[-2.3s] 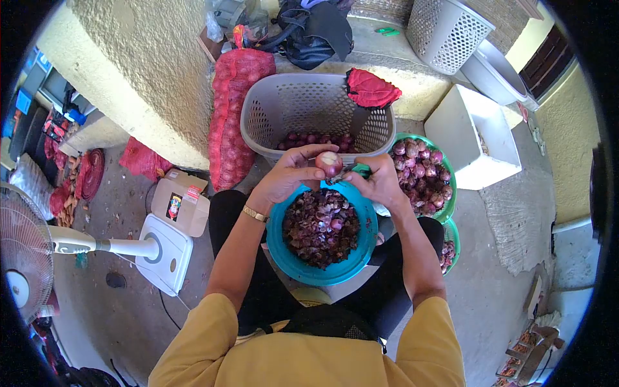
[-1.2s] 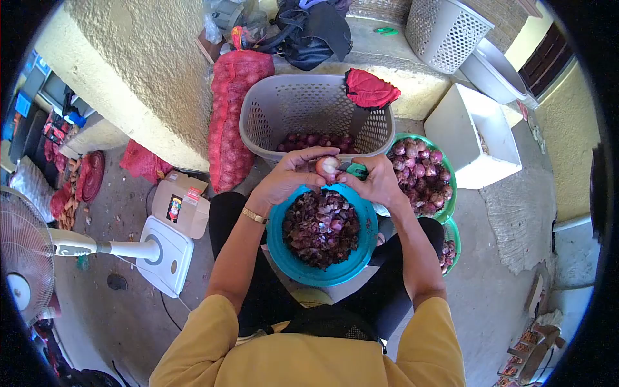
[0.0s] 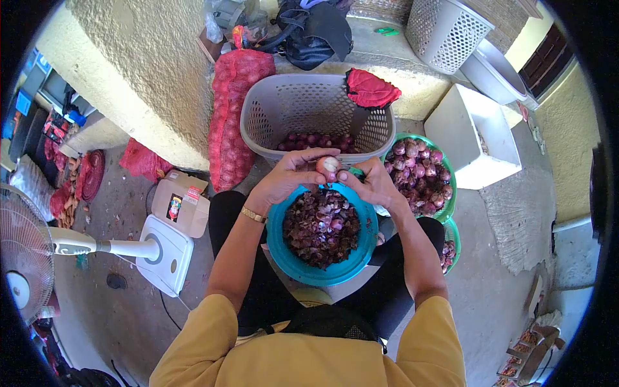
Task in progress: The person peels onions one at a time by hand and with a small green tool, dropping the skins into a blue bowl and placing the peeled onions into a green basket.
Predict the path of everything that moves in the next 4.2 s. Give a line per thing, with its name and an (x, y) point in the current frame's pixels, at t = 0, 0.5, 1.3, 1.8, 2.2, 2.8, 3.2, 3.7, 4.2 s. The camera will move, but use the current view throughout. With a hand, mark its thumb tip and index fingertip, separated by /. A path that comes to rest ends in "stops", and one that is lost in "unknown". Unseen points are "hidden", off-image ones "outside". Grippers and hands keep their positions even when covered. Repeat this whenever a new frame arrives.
green utility knife: (356, 172) (358, 174) (356, 179) (361, 167) (359, 169) (358, 173) (356, 177) (370, 165) (374, 157)
left hand: (325, 184)/(335, 152) (327, 177)/(338, 157) (328, 170)/(334, 149) (328, 176)/(332, 148) (331, 179)/(336, 153) (330, 176)/(334, 149) (331, 176)/(332, 147) (329, 179)/(331, 142) (335, 178)/(334, 147)
right hand: (337, 178)/(338, 171) (339, 179)/(346, 177) (341, 183)/(352, 177) (340, 182)/(353, 165) (342, 178)/(347, 161) (340, 178)/(348, 173) (340, 184)/(349, 181) (340, 175)/(351, 163) (346, 163)/(354, 138)

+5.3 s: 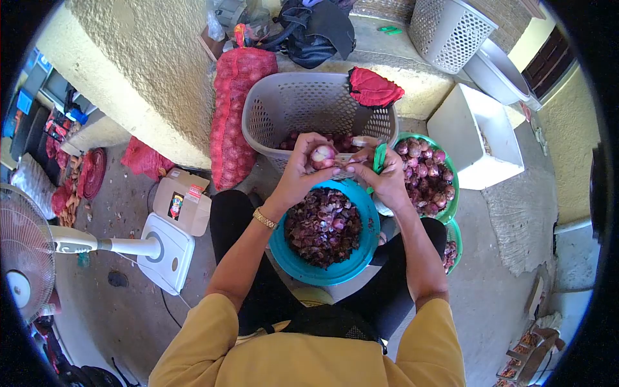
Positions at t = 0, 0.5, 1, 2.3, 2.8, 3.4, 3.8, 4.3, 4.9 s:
red onion: (322, 157) (325, 156) (319, 154) (313, 144) (309, 146) (312, 146) (300, 144) (298, 156) (288, 152)
green utility knife: (379, 159) (385, 159) (383, 165) (397, 162) (398, 162) (393, 170) (392, 177) (414, 167) (405, 169)
strip of onion skin: (342, 169) (344, 169) (341, 173) (347, 166) (349, 171) (345, 177) (332, 177) (339, 173) (363, 203)
left hand: (335, 171)/(328, 136) (334, 174)/(332, 144) (332, 170)/(322, 144) (321, 159)/(310, 136) (311, 151)/(311, 134) (307, 142)/(312, 131) (286, 133)/(304, 137) (288, 135)/(305, 144) (278, 134)/(297, 146)
right hand: (349, 169)/(353, 146) (356, 167)/(363, 141) (354, 180)/(357, 152) (365, 174)/(369, 149) (368, 184)/(369, 156) (370, 193)/(368, 168) (372, 204)/(366, 176) (389, 186)/(390, 158) (384, 194)/(383, 167)

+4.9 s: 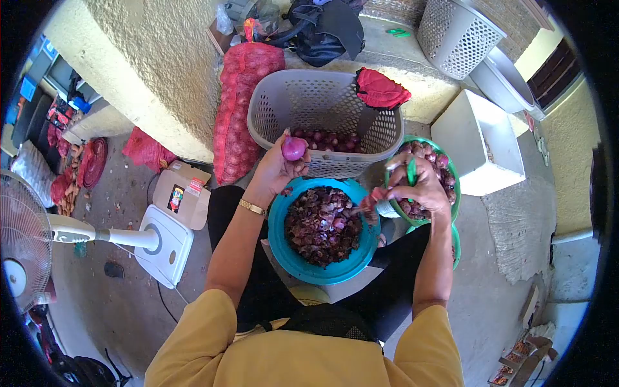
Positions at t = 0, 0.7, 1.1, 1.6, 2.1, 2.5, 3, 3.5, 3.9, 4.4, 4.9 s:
red onion: (294, 149) (307, 148) (314, 145) (330, 155) (330, 155) (328, 155) (318, 150) (328, 162) (324, 160) stops
green utility knife: (411, 171) (353, 189) (359, 169) (355, 174) (349, 173) (343, 173) (357, 179) (368, 167) (363, 179) (360, 180) (368, 156)
strip of onion skin: (368, 203) (317, 227) hidden hidden hidden hidden hidden hidden hidden hidden hidden
left hand: (285, 131)/(303, 144) (302, 138)/(309, 137) (318, 150)/(311, 136) (334, 163)/(325, 145) (336, 165)/(327, 146) (335, 164)/(326, 144) (317, 146)/(317, 141) (325, 151)/(330, 160) (330, 168)/(325, 151) (315, 173)/(326, 150) (315, 171)/(327, 153)
right hand: (389, 195)/(389, 168) (349, 204)/(349, 188) (358, 183)/(356, 178) (355, 191)/(360, 185) (346, 191)/(352, 187) (339, 192)/(346, 188) (345, 192)/(358, 183) (344, 178)/(365, 158) (351, 193)/(360, 174) (349, 187)/(358, 181) (359, 158)/(357, 159)

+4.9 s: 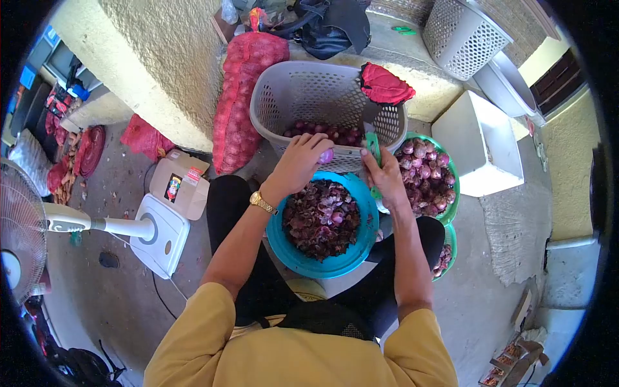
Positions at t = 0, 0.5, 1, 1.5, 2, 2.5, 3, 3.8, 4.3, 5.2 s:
green utility knife: (372, 151) (372, 154) (371, 154) (376, 155) (454, 148) (450, 153) (451, 153) (408, 138) (374, 148) (372, 146)
red onion: hidden hidden hidden hidden hidden hidden hidden (377, 139) (343, 149) (327, 133)
left hand: (318, 163)/(331, 146) (331, 170)/(331, 147) (330, 138)/(329, 155) (335, 132)/(334, 136) (329, 133)/(334, 136) (332, 133)/(337, 135) (330, 133)/(336, 135) (356, 165)/(357, 128) (347, 167)/(349, 135) (323, 131)/(330, 121)
right hand: (363, 152)/(361, 153) (361, 153)/(363, 155) (364, 153)/(361, 155) (368, 154)/(365, 155) (440, 150)/(445, 147) (442, 155)/(459, 157) (441, 153)/(456, 163) (382, 142)/(396, 123) (354, 149)/(359, 141) (375, 150)/(368, 142)

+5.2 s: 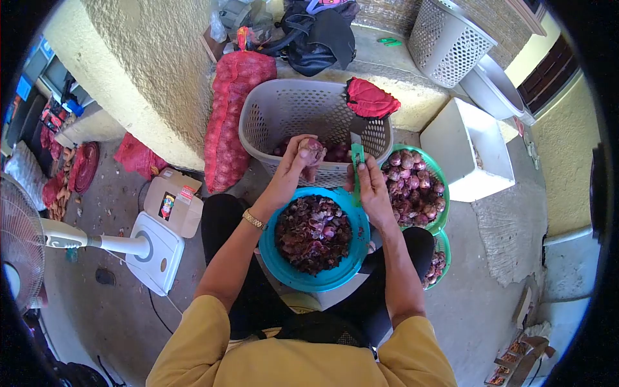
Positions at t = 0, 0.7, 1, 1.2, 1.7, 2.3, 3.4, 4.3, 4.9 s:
green utility knife: (357, 162) (351, 168) (361, 159) (351, 161) (350, 176) (345, 182) (341, 178) (336, 182) (337, 187)
red onion: (311, 152) (320, 164) (313, 157) (305, 159) (314, 172) (319, 182) (315, 183) (314, 189) (313, 191)
left hand: (307, 150)/(314, 139) (301, 143)/(332, 159) (295, 138)/(325, 151) (290, 136)/(318, 154) (307, 144)/(328, 166) (318, 152)/(337, 171) (315, 155)/(336, 173) (319, 164)/(330, 182) (320, 173)/(325, 192)
right hand: (359, 166)/(353, 158) (336, 178)/(345, 171) (358, 163)/(348, 156) (352, 170)/(345, 162) (329, 189)/(344, 174) (323, 196)/(347, 181) (325, 193)/(339, 171) (319, 199)/(343, 181) (317, 205)/(347, 189)

